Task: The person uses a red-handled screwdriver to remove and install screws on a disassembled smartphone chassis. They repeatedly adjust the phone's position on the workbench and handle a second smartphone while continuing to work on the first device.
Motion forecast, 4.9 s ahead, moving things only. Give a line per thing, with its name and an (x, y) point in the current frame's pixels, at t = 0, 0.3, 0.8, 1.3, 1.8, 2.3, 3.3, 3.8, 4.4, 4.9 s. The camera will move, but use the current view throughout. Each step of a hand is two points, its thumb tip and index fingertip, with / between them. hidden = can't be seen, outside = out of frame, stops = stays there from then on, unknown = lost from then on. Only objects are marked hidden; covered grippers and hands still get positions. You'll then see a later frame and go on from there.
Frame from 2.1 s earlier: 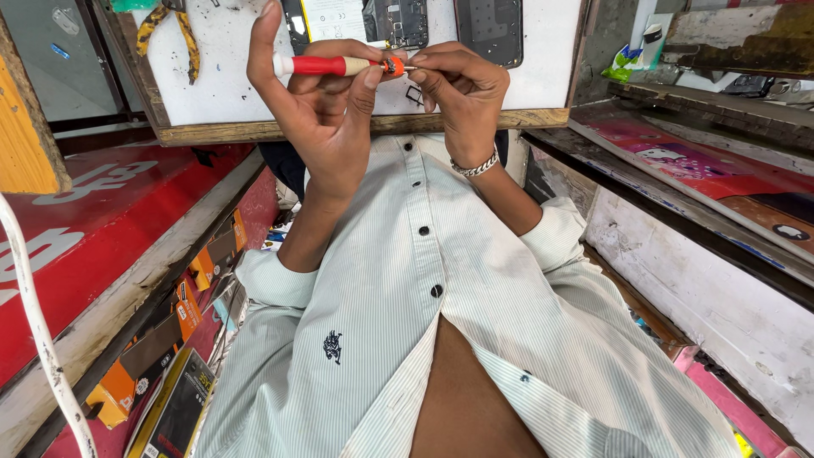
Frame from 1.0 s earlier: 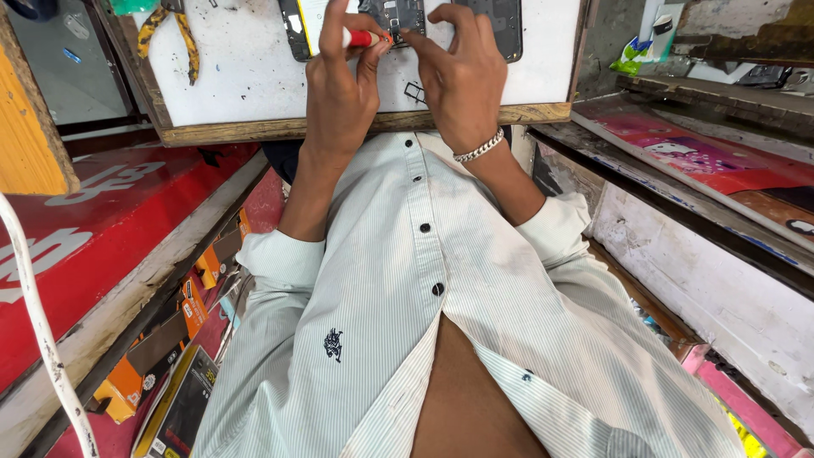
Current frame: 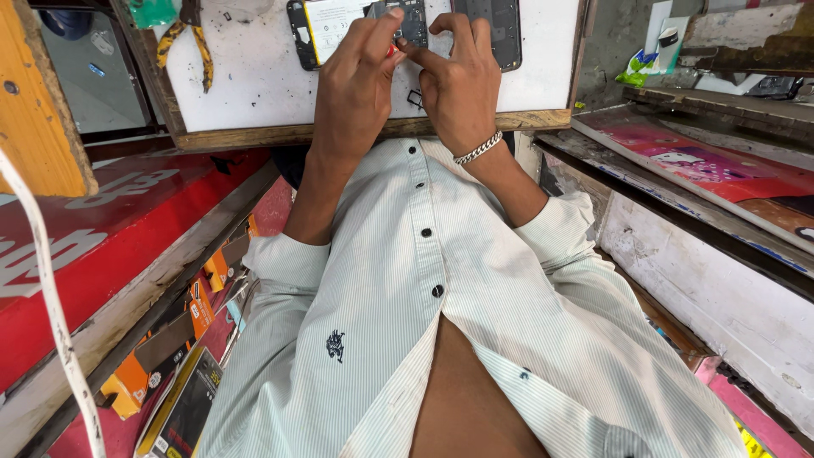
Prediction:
red-handled screwdriver: (390, 51) hidden hidden hidden hidden hidden hidden hidden (373, 4) outside
left hand: (395, 50)/(395, 15) (388, 61)/(413, 10) (412, 48)/outside (411, 45)/outside (409, 40)/outside (397, 53)/outside (397, 39)/outside (393, 40)/outside (404, 15)/outside outside
right hand: (433, 68)/(404, 41) (432, 72)/(412, 48) (431, 45)/(433, 38) (433, 39)/(430, 20) (429, 48)/(420, 28) (425, 52)/(414, 31) (415, 62)/(402, 36) (472, 66)/(463, 47) (541, 18)/(531, 4) (537, 23)/(529, 7)

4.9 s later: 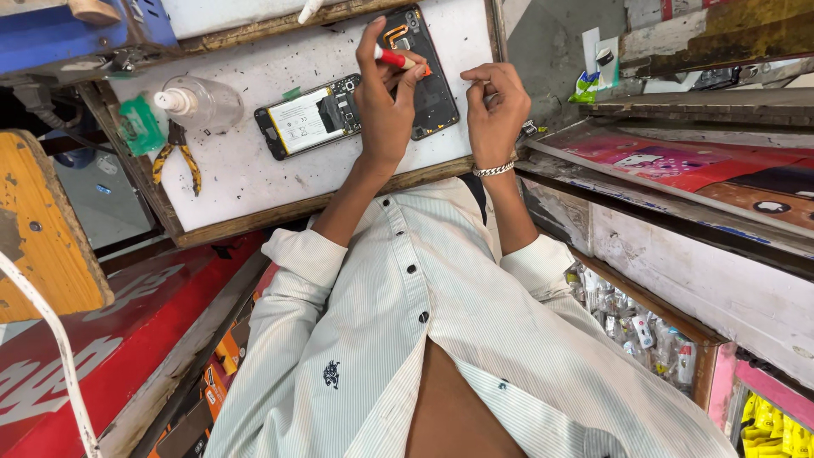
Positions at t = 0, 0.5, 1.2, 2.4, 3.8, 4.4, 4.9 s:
red-handled screwdriver: (399, 61) (395, 69) (319, 102) (334, 107) (362, 114) (359, 114) hidden
left hand: (423, 58)/(382, 10) (419, 70)/(369, 23) (349, 94)/(289, 63) (364, 101)/(312, 71) (377, 108)/(378, 73) (380, 118)/(370, 86) (369, 131)/(381, 97)

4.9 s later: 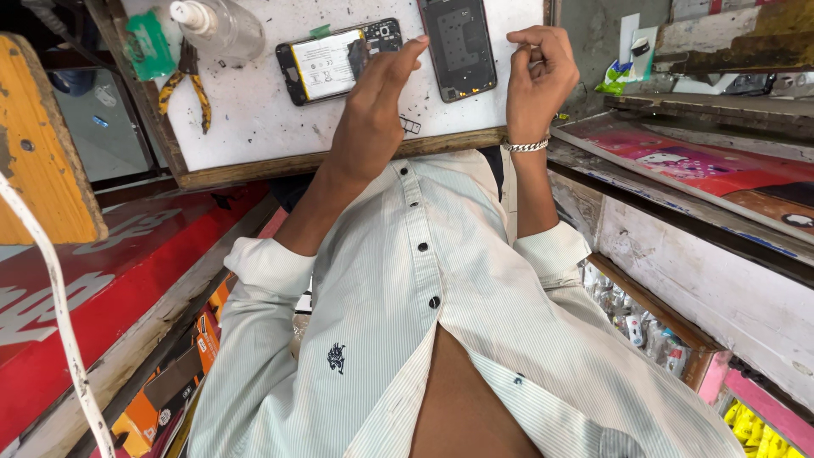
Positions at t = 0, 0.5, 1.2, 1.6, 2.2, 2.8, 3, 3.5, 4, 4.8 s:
red-handled screwdriver: hidden hidden hidden hidden hidden (385, 58) (310, 47) (317, 37) outside outside
left hand: (400, 88)/(421, 49) (406, 78)/(416, 43) (400, 81)/(415, 30) (412, 77)/(419, 39) (403, 88)/(426, 45) (391, 67)/(381, 10) (331, 52)/(289, 4) (341, 43)/(321, 24) outside (471, 5)/outside
right hand: (525, 44)/(512, 36) (419, 53)/(422, 47) (411, 46)/(415, 51) (418, 45)/(415, 47) (419, 48)/(416, 43) (420, 55)/(422, 56) (410, 62)/(422, 59) (405, 66)/(418, 46) (405, 108)/(410, 103) (402, 130)/(405, 111)

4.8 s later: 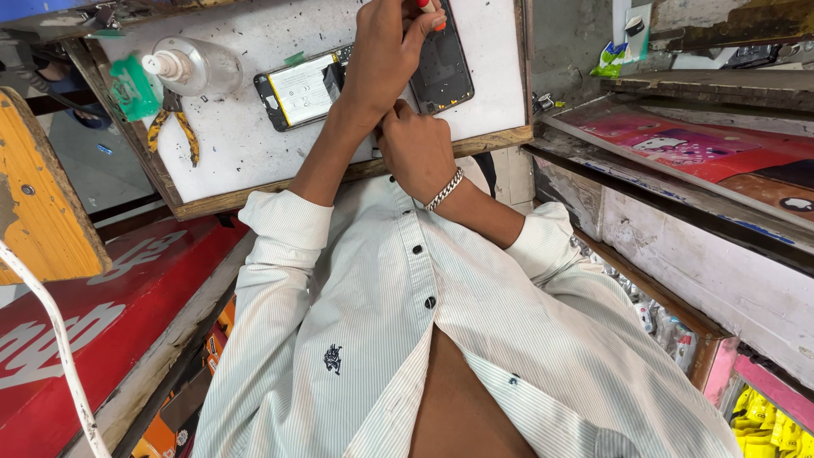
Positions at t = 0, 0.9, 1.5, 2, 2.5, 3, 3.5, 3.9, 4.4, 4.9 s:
red-handled screwdriver: (427, 6) (394, 4) (312, 30) (317, 30) (320, 30) (323, 29) (325, 29) (331, 29) (338, 28) (363, 20)
left hand: (444, 10)/(427, 3) (406, 5)/outside (337, 27)/outside (343, 29)/outside (374, 35)/outside (372, 31)/outside (345, 30)/outside (351, 31)/outside (355, 30)/outside (371, 24)/outside
right hand: (390, 136)/(391, 118) (374, 132)/(382, 86) (372, 123)/(374, 63) (373, 124)/(376, 59) (383, 128)/(385, 79) (378, 127)/(381, 70) (371, 122)/(376, 58) (370, 123)/(374, 57) (374, 124)/(377, 59) (375, 124)/(378, 67)

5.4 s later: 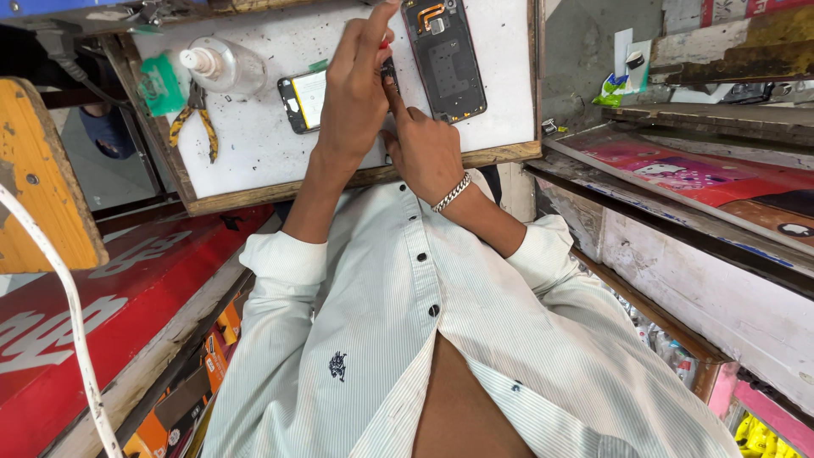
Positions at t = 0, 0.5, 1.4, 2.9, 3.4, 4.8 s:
red-handled screwdriver: (384, 42) (382, 40) (378, 35) (380, 35) hidden (407, 82)
left hand: (384, 56)/outside (386, 45)/outside (391, 36)/outside (392, 43)/outside (385, 42)/outside (362, 256)/(353, 237)
right hand: (389, 138)/(392, 79) (393, 136)/(397, 80) (417, 132)/(419, 121) (559, 46)/(582, 24) (487, 60)/(482, 42) (395, 92)/(392, 82)

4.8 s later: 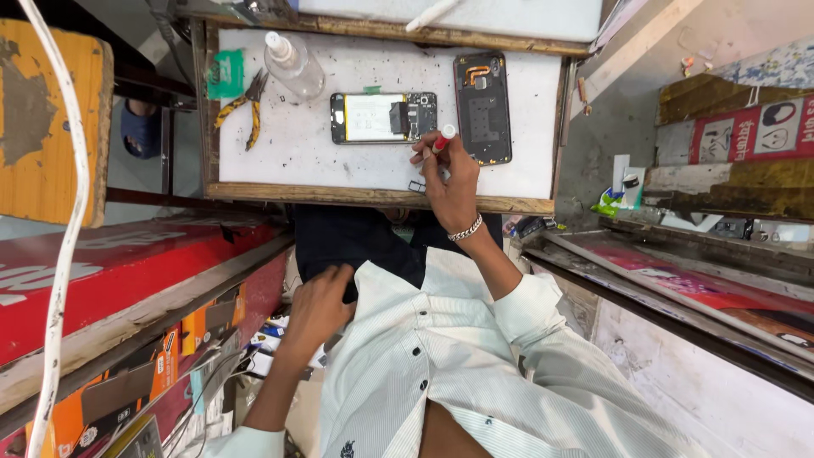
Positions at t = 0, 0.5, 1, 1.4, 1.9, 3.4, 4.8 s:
red-handled screwdriver: (441, 142) (442, 145) (437, 160) (452, 148) (456, 140) (458, 133) (462, 134)
black smartphone in a case: hidden hidden hidden (401, 34) (403, 34) (241, 83) hidden
left hand: (357, 298)/(352, 277) outside outside (417, 91)/outside (412, 115)/outside (298, 133)/(167, 44) unknown
right hand: (429, 149)/(428, 140) (426, 147)/(425, 138) (425, 160)/(425, 156) (432, 153)/(433, 145) (438, 146)/(440, 139) stops

